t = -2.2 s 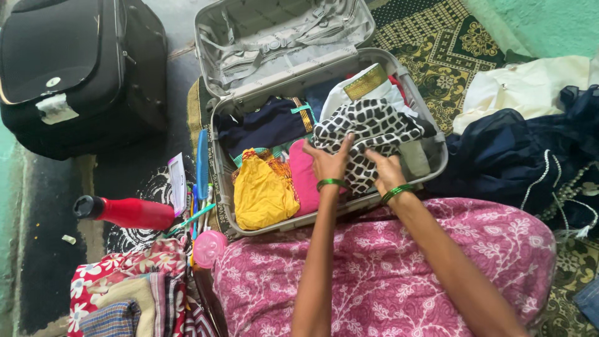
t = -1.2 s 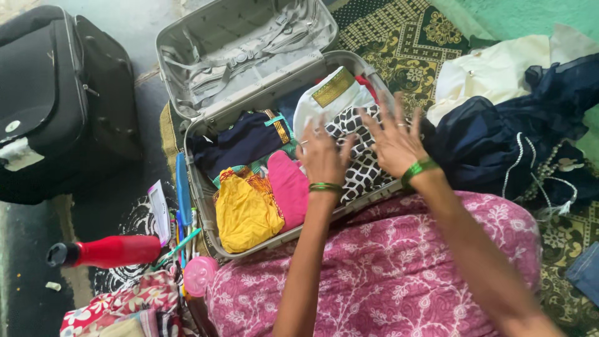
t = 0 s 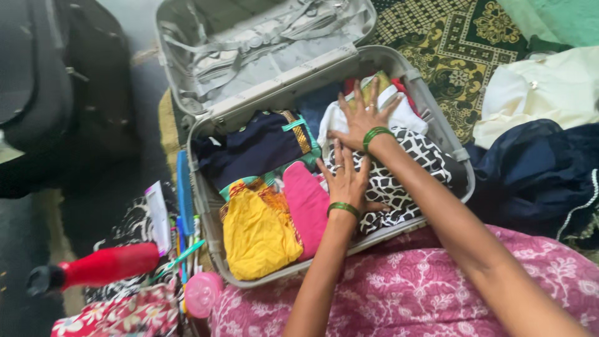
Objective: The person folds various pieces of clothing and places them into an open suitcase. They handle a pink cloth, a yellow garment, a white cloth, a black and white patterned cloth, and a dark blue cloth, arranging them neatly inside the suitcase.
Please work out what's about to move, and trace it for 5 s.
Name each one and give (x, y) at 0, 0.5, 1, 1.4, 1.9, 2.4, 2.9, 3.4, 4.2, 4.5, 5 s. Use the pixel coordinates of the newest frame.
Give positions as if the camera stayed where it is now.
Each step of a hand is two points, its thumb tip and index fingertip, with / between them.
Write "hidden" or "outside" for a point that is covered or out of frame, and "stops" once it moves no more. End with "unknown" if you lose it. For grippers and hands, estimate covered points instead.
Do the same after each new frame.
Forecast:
dark blue dress with white cords: (538, 178) (538, 178) (538, 178) (538, 178) (573, 140) (573, 136) (448, 134) (387, 162) (392, 151) (391, 149) (328, 49)
left hand: (386, 212)/(368, 152) (392, 203)/(366, 138) (406, 209)/(380, 145) (415, 183)/(395, 143) unknown
right hand: (331, 134)/(340, 93) (342, 111)/(352, 70) (420, 175)/(402, 133) (412, 155)/(412, 121) (549, 115)/outside outside (408, 186)/(356, 158) (399, 127)/(393, 110) (411, 117)/(413, 77) (386, 117)/(402, 101) (405, 34)/(407, 17)

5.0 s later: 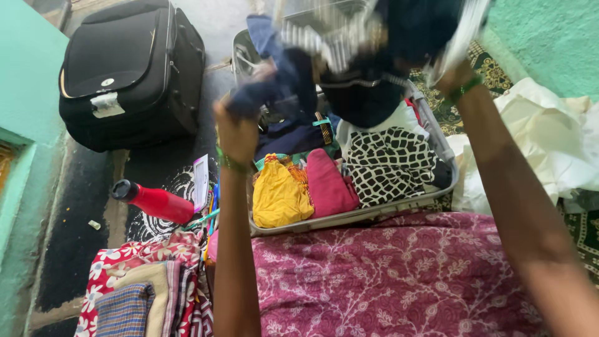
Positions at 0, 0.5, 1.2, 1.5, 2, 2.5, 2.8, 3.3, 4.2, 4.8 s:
dark blue dress with white cords: (360, 61) (346, 148) (338, 116) (333, 122) (331, 122) (317, 124) (313, 122) (328, 121) (336, 119) (335, 122)
left hand: (254, 104)/(256, 92) (295, 221)/(313, 210) (319, 158)/(289, 130) (309, 162)/(298, 145) (342, 169)/(333, 143) (342, 170)/(335, 145) (343, 170)/(336, 146) (344, 172)/(326, 146) (348, 150)/(339, 132) (370, 174)/(356, 147)
right hand: (420, 69)/(424, 57) (414, 178)/(398, 178) (405, 114)/(417, 107) (377, 157)/(403, 122) (413, 156)/(411, 147) (353, 110)/(363, 114) (303, 60)/(306, 76) (338, 121)/(339, 99) (367, 115)/(371, 114) (350, 131)/(378, 112)

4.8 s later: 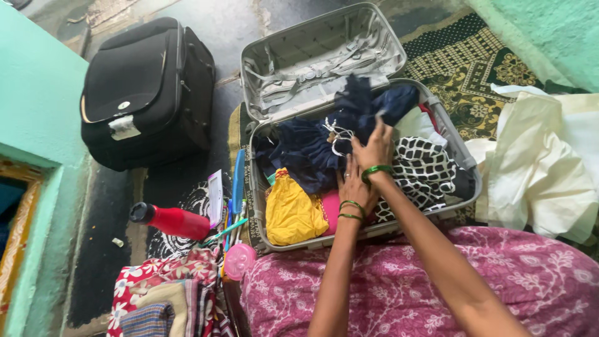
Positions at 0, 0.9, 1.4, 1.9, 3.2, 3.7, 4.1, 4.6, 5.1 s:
dark blue dress with white cords: (337, 131) (308, 137) (309, 135) (312, 139) (336, 166) stops
grey hard-shell suitcase: (360, 167) (360, 167) (360, 167) (360, 167) (361, 168) (347, 162) (346, 159) (340, 169) (346, 155)
left hand: (377, 180)/(361, 154) (313, 158)/(308, 139) (306, 134)/(298, 120) (325, 163)/(311, 142) (291, 210)/(263, 194) (269, 208)/(251, 200) (263, 213)/(254, 211) (255, 234)/(246, 229) (261, 214)/(256, 203)
right hand: (353, 138)/(381, 116) (330, 179)/(321, 162) (319, 140)/(324, 123) (327, 146)/(339, 119) (406, 192)/(409, 170) (519, 181)/(531, 144) (459, 164)/(475, 134) (444, 165)/(444, 134) (440, 138)/(451, 115)

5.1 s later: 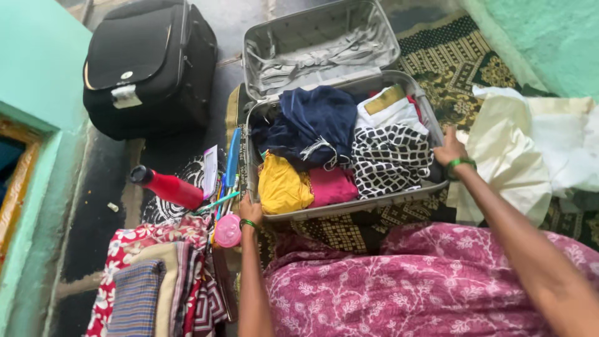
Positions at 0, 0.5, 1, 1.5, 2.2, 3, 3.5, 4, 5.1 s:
grey hard-shell suitcase: (344, 150) (367, 185) (372, 191) (362, 188) stops
cream garment: (504, 159) (504, 159) (504, 159) (504, 159) (504, 159) (504, 159) (533, 159) (530, 163) outside
left hand: (258, 197)/(254, 186) (265, 242)/(255, 223) (269, 250)/(252, 238) (372, 173)/(363, 152) (338, 178)/(317, 160) (337, 214)/(325, 198) (340, 216)/(316, 197) stops
right hand: (433, 143)/(446, 123) (462, 193)/(479, 181) (458, 192)/(473, 163) (388, 216)/(397, 182) (378, 211)/(388, 178) (424, 185)/(420, 174) (493, 141)/(525, 127) (506, 143)/(527, 123) outside/(586, 117)

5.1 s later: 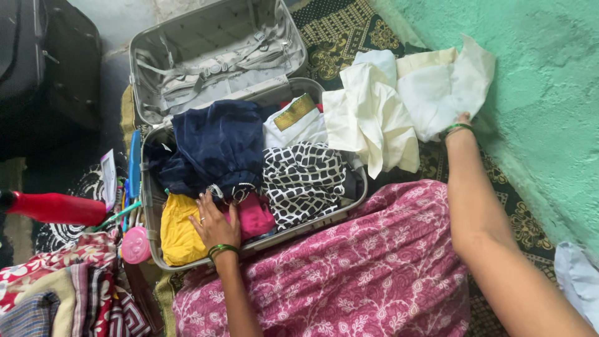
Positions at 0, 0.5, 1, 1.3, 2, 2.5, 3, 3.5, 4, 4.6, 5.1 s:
white cloth with beige lining: (447, 89) (436, 79) (368, 108) (368, 108) (383, 93) (433, 79) (420, 113) stops
grey camouflage garment: hidden (497, 60) (438, 64) (291, 167) (304, 158) (300, 172) (296, 170) (276, 203) (281, 216) (296, 234) (215, 184)
left hand: (233, 203)/(205, 191) (234, 204)/(206, 192) (228, 207)/(198, 194) (220, 207)/(192, 197) (236, 210)/(218, 212) (214, 227)/(204, 231) (260, 213)/(250, 190) (176, 285)/(160, 287) (298, 249)/(285, 230) (326, 283)/(318, 280) (116, 275)/(114, 264)
right hand: (450, 73)/(434, 69) (531, 45)/(541, 51) outside (226, 176)/(204, 155) (358, 118)/(372, 91) (436, 66)/(438, 59) (317, 165)/(314, 135) (340, 185)/(332, 166) (324, 190)/(320, 168) (263, 223)/(238, 237) (270, 118)/(268, 106)

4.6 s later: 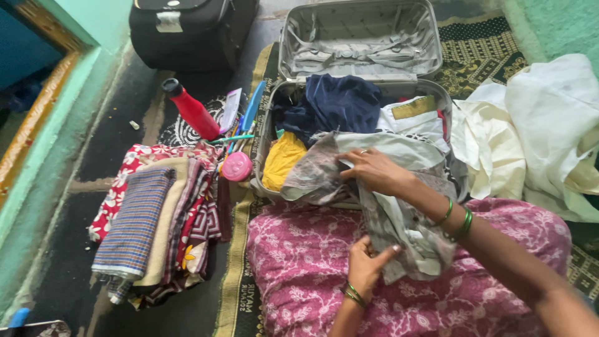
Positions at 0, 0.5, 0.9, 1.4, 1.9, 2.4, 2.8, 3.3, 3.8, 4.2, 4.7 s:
grey camouflage garment: (388, 197) (384, 103) (374, 125) (363, 143) (353, 149) (357, 157) (384, 148) (380, 159) (376, 157) (370, 168) (354, 163)
left hand: (397, 249)/(389, 246) (282, 139)/(280, 134) (287, 133)/(277, 137) (300, 164)/(295, 147) (299, 164)/(299, 159) (357, 193)/(365, 166) (335, 154)/(336, 154) (373, 148)/(361, 137) (328, 107)/(332, 115) (333, 103)/(338, 107) (350, 157)/(356, 159)
right hand: (364, 175)/(338, 177) (450, 68)/(452, 59) (433, 80)/(430, 75) (419, 125)/(413, 107) (400, 135)/(405, 125) (404, 144)/(383, 139) (438, 132)/(429, 116) (408, 136)/(400, 129) (404, 115)/(380, 132) (366, 157)/(353, 143) (359, 179)/(347, 166)

